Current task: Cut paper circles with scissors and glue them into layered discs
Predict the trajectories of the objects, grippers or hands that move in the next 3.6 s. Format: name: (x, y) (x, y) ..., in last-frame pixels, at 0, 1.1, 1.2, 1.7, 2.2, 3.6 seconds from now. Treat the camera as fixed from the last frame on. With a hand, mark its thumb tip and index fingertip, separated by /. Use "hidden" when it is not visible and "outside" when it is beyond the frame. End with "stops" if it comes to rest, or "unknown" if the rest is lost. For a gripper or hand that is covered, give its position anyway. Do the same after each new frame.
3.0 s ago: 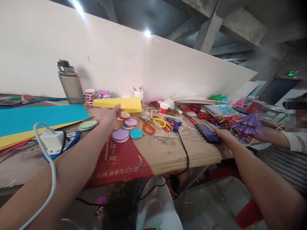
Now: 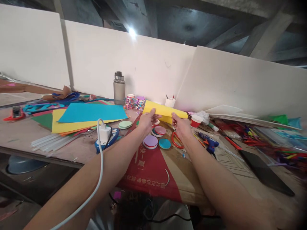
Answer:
yellow craft sheet: (165, 112) (160, 112) (161, 112) (158, 111) (155, 122) (176, 143)
left hand: (157, 107)/(156, 112) (147, 105)/(151, 108) (145, 106)/(150, 108) (153, 107)/(149, 108) (156, 108)/(162, 105) (162, 116)/(161, 114)
right hand: (171, 112)/(175, 115) (174, 111)/(174, 117) (174, 111)/(175, 116) (174, 112)/(174, 115) (200, 100)/(192, 101) (183, 115)/(181, 115)

